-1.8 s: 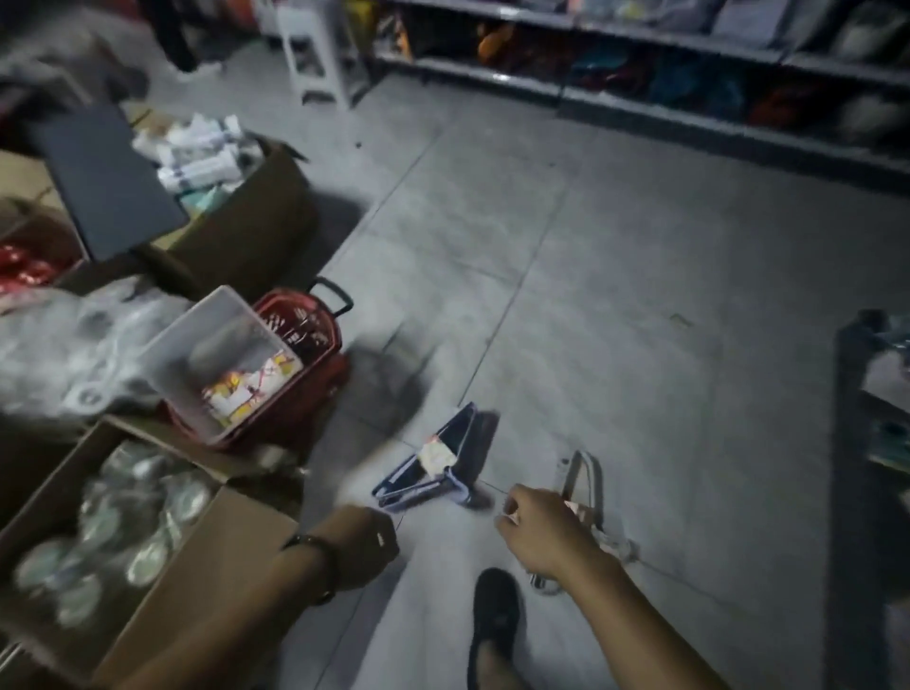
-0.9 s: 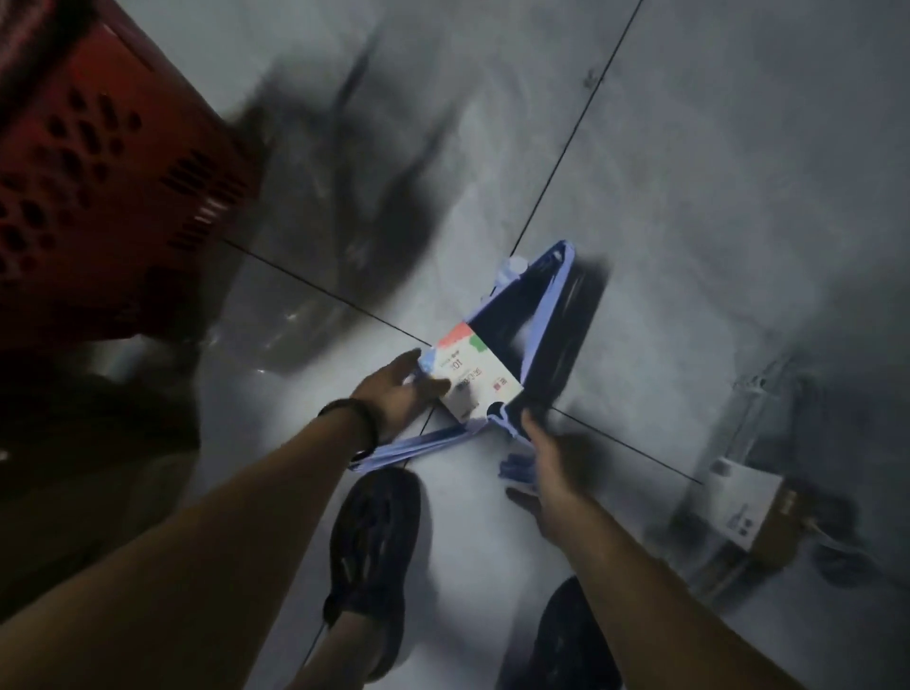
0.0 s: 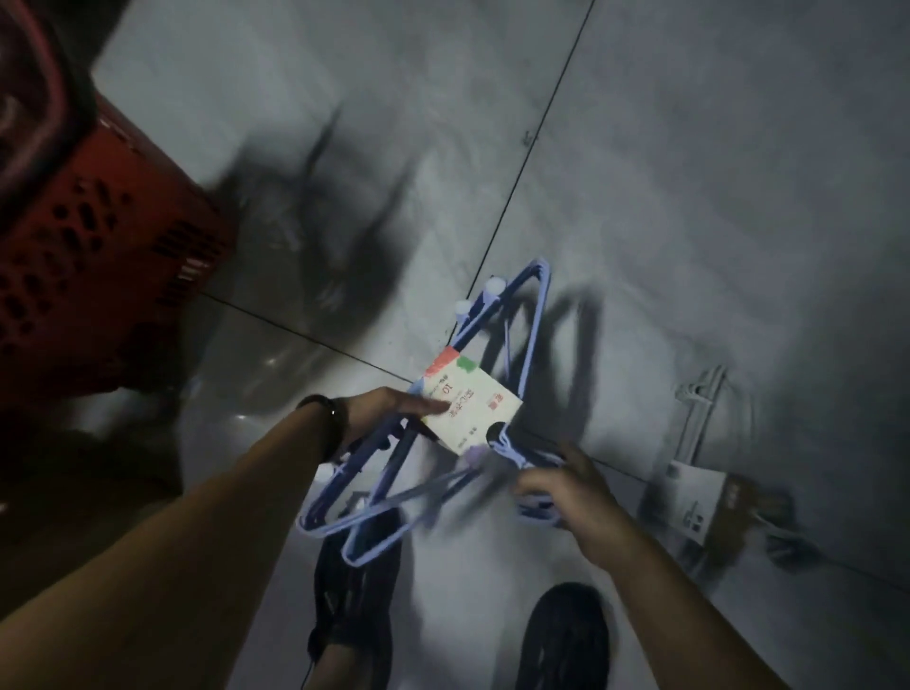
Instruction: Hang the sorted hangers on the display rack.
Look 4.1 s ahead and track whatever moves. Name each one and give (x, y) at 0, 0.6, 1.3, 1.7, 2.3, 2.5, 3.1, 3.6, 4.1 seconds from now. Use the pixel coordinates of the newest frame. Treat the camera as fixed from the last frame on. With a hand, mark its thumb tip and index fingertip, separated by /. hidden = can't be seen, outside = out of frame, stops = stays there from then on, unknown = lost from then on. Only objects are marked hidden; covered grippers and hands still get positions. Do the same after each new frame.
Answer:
blue hanger pack with white label: (466, 401) (785, 369) hidden hidden hidden hidden hidden hidden hidden

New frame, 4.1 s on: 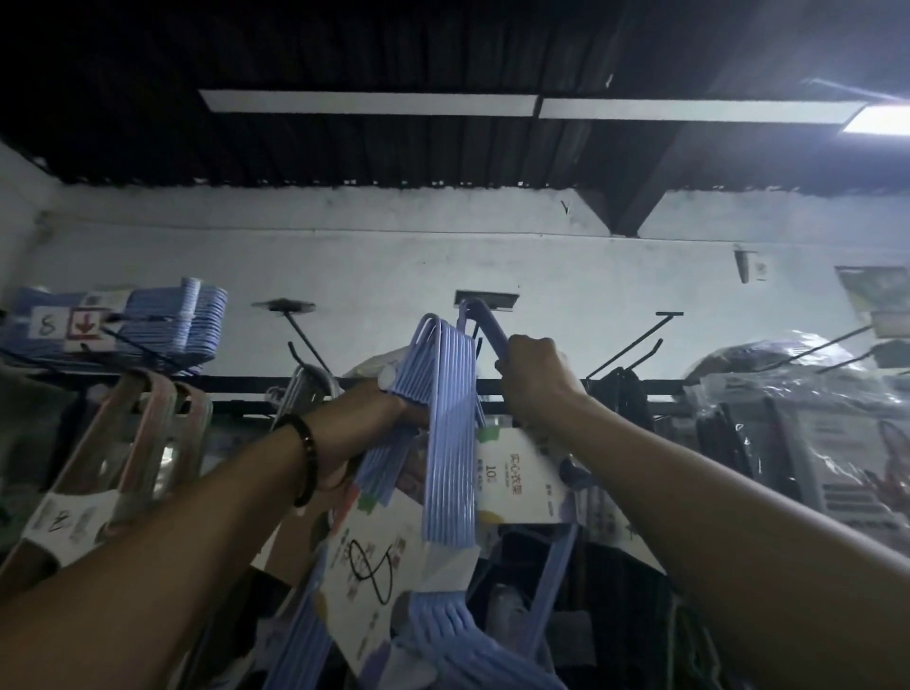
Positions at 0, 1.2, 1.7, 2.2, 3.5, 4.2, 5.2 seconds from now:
blue hanger pack with white label: (518, 478) (501, 492) (482, 493) (455, 467) hidden hidden hidden
blue hanger pack with label marked 8: (390, 566) (418, 568) (424, 560) (447, 534) (492, 519) (480, 514) hidden
left hand: (442, 419)/(445, 405) (456, 441)/(446, 446) (416, 426)/(426, 445) (433, 423)/(435, 431) (473, 473)/(449, 408) (440, 530)/(439, 501) unknown
right hand: (499, 369)/(508, 368) (508, 398)/(513, 388) (486, 445)/(495, 430) (432, 387)/(463, 419) (502, 433)/(510, 414) (476, 430)/(495, 398) unknown

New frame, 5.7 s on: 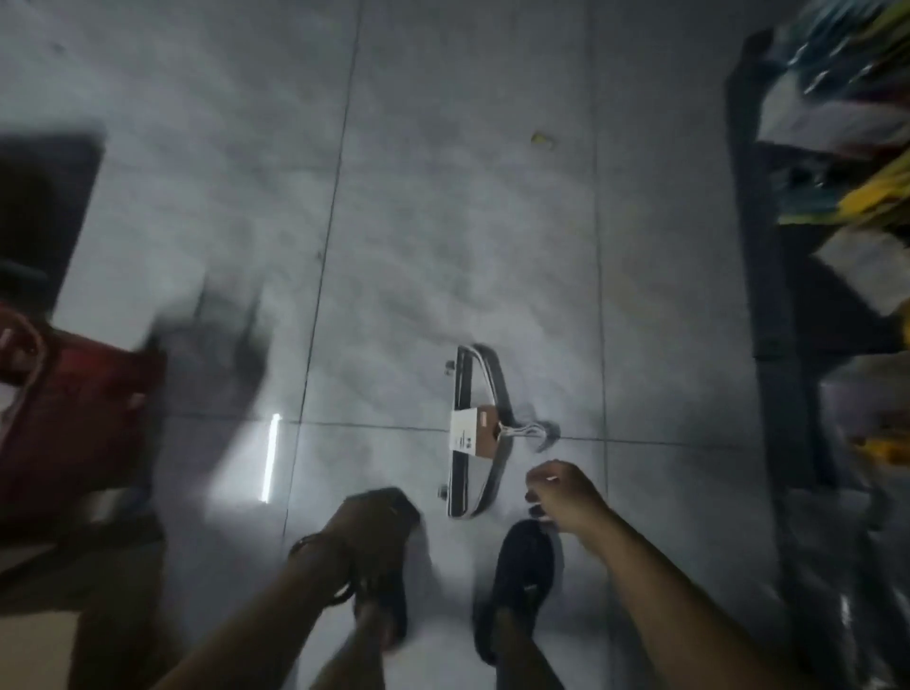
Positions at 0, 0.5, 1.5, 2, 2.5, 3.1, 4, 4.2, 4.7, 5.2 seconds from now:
gray hanger pack with brown and white label: hidden (476, 429) (607, 394) hidden hidden hidden hidden hidden hidden hidden
right hand: (530, 481)/(523, 488) (481, 446)/(480, 443) (652, 285)/(683, 293) unknown

